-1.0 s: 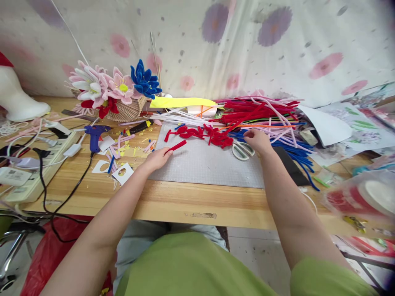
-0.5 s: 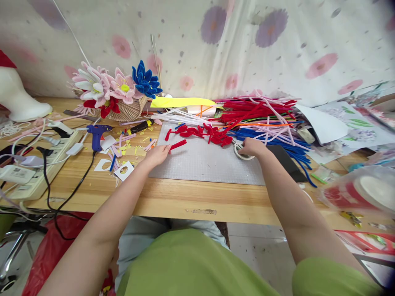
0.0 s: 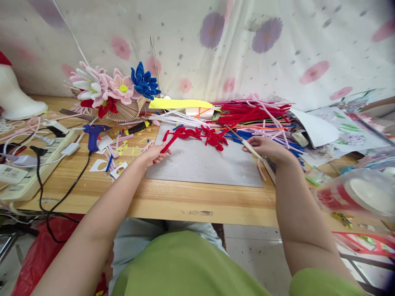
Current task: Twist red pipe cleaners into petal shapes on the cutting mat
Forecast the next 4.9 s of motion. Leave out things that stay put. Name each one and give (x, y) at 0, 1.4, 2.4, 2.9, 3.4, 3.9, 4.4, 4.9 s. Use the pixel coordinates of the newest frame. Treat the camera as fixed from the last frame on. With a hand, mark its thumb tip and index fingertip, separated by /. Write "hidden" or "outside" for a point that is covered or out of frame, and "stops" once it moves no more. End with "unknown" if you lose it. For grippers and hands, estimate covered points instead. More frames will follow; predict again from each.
white-handled scissors: hidden (184, 153) (187, 144) (186, 147) (194, 143) (203, 152) (198, 152) (197, 155)
short red pipe cleaner: (169, 144) (163, 143) (174, 142) (173, 145) (166, 142) (160, 128) (165, 132) (162, 131)
left hand: (167, 142)/(170, 154) (160, 143)/(166, 151) (170, 150)/(171, 158) (170, 152)/(170, 160) (159, 150)/(161, 155) (160, 138)/(159, 135) (163, 143)/(160, 132) (155, 140)/(157, 134)

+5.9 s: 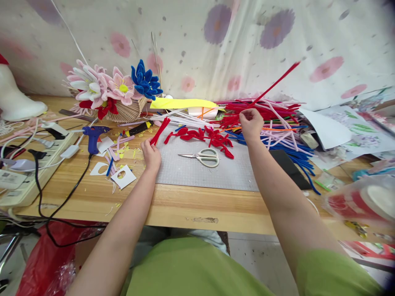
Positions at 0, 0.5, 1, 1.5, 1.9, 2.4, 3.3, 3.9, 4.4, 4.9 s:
white-handled scissors: (202, 156) (202, 156) (202, 156) (197, 155) (216, 152) (240, 156) (243, 161) stops
short red pipe cleaner: (160, 132) (160, 132) (172, 144) (169, 145) (169, 146) (171, 146) (167, 150) (164, 152) stops
long red pipe cleaner: (275, 84) (262, 108) stops
left hand: (152, 146)/(154, 139) (152, 147)/(153, 139) (161, 147)/(165, 143) (158, 148)/(162, 144) (158, 146)/(160, 145) (163, 143)/(165, 141) (170, 144)/(173, 143) (183, 153)/(183, 153) (186, 157)/(187, 155) (187, 160)/(188, 156)
right hand: (241, 112)/(240, 112) (224, 139)/(222, 136) (210, 142)/(209, 138) (197, 159)/(202, 145) (212, 156)/(212, 148) (237, 153)/(240, 145) (184, 148)/(186, 151) (185, 155)/(185, 156) (182, 155)/(187, 155) (182, 155)/(187, 155)

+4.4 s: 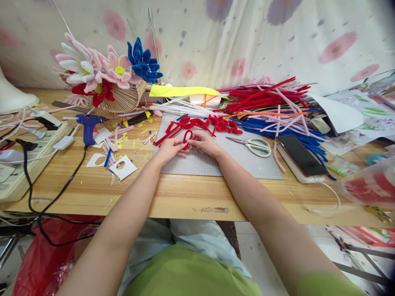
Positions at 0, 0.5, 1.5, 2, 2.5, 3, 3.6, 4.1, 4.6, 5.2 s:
short red pipe cleaner: (188, 135) (188, 137) (194, 140) (195, 141) (197, 146) (194, 148) stops
short red pipe cleaner: hidden hidden hidden hidden (177, 131) (182, 134) (186, 128) (186, 134) stops
left hand: (190, 144)/(191, 142) (191, 148)/(191, 145) (193, 150)/(192, 145) (194, 151)/(192, 145) (176, 136)/(174, 138) (172, 137)/(172, 137) (185, 140)/(183, 140) (189, 142)/(184, 141) (191, 145)/(189, 142) (191, 147)/(190, 144)
right hand: (186, 141)/(190, 142) (185, 142)/(190, 142) (194, 132)/(191, 135) (192, 131)/(195, 134) (190, 134)/(192, 132) (192, 134)/(190, 128) (189, 131)/(192, 135) (187, 135)/(190, 138) stops

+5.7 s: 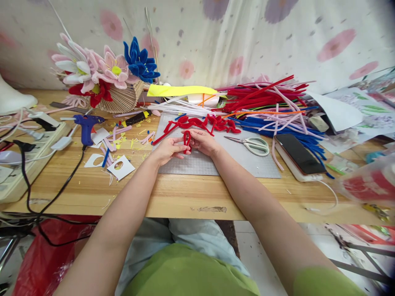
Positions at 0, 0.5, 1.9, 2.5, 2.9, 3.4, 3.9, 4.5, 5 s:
short red pipe cleaner: hidden hidden (166, 128) (183, 128) (186, 127) (184, 131) (184, 134) (185, 136) (189, 138)
left hand: (189, 148)/(191, 141) (191, 148)/(190, 139) (158, 134)/(160, 133) (172, 133)/(174, 131) (186, 138)/(183, 139) (185, 142)/(185, 139) (187, 143)/(187, 141) (188, 145)/(187, 143) (190, 147)/(190, 146)
right hand: (189, 133)/(184, 134) (189, 133)/(189, 135) (193, 135)/(192, 128) (193, 126)/(192, 128) (187, 129)/(191, 133) (185, 134)/(190, 137) (184, 136)/(188, 138) (185, 137)/(188, 138) (191, 132)/(187, 134)

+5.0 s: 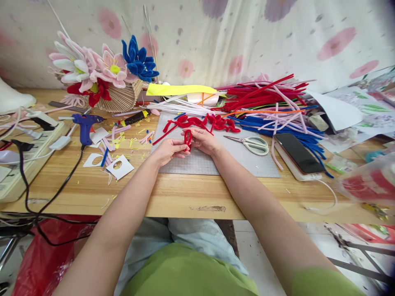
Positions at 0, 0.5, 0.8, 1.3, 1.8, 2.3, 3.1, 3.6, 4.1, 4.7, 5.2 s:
short red pipe cleaner: (188, 137) (189, 139) (191, 139) (190, 139) (173, 140) (173, 140) (173, 140) (173, 140) hidden hidden hidden
short red pipe cleaner: (162, 136) (162, 136) (162, 136) (162, 136) (169, 132) (171, 129) (178, 133) (180, 130) (183, 127) (183, 133) (182, 137)
left hand: (190, 146)/(189, 146) (191, 147)/(190, 146) (192, 149)/(192, 147) (192, 147)/(190, 146) (168, 136)/(166, 133) (162, 133)/(163, 134) (169, 136)/(169, 136) (170, 132)/(172, 131) (181, 139)/(182, 138) (188, 144)/(187, 145) (188, 146)/(187, 146)
right hand: (190, 132)/(186, 133) (189, 131)/(189, 134) (190, 131)/(188, 132) (188, 128)/(192, 132) (188, 128)/(191, 125) (191, 131)/(190, 123) (187, 133)/(185, 128) (192, 129)/(189, 129) (187, 132)/(189, 132) (184, 138)/(188, 138) (183, 140)/(188, 140)

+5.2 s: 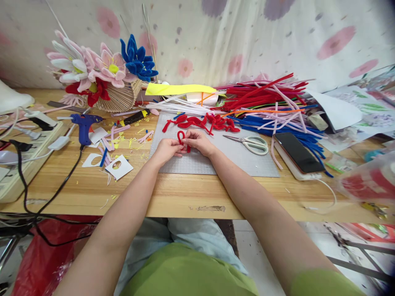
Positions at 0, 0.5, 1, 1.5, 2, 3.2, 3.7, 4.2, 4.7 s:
short red pipe cleaner: (188, 149) (188, 149) (188, 149) (188, 149) (188, 141) (180, 139) (181, 140) (181, 140) hidden
short red pipe cleaner: (181, 136) (189, 137) (192, 140) (186, 132) hidden (174, 135) (173, 138) (173, 138) hidden
long red pipe cleaner: hidden hidden hidden hidden hidden (239, 106) (181, 117) (180, 121) (187, 114)
left hand: (187, 146)/(186, 146) (190, 146)/(191, 147) (193, 150)/(193, 149) (187, 141)/(187, 139) (192, 151)/(195, 144) (167, 138)/(174, 133) (171, 129)/(172, 121) (162, 129)/(165, 131) (188, 140)/(187, 142)
right hand: (182, 140)/(187, 140) (190, 130)/(185, 131) (190, 131)/(195, 133) (193, 123)/(192, 124) (201, 124)/(199, 125) (243, 108)/(240, 104) (191, 122)/(188, 124) (195, 119)/(199, 122) (194, 118)/(192, 125)

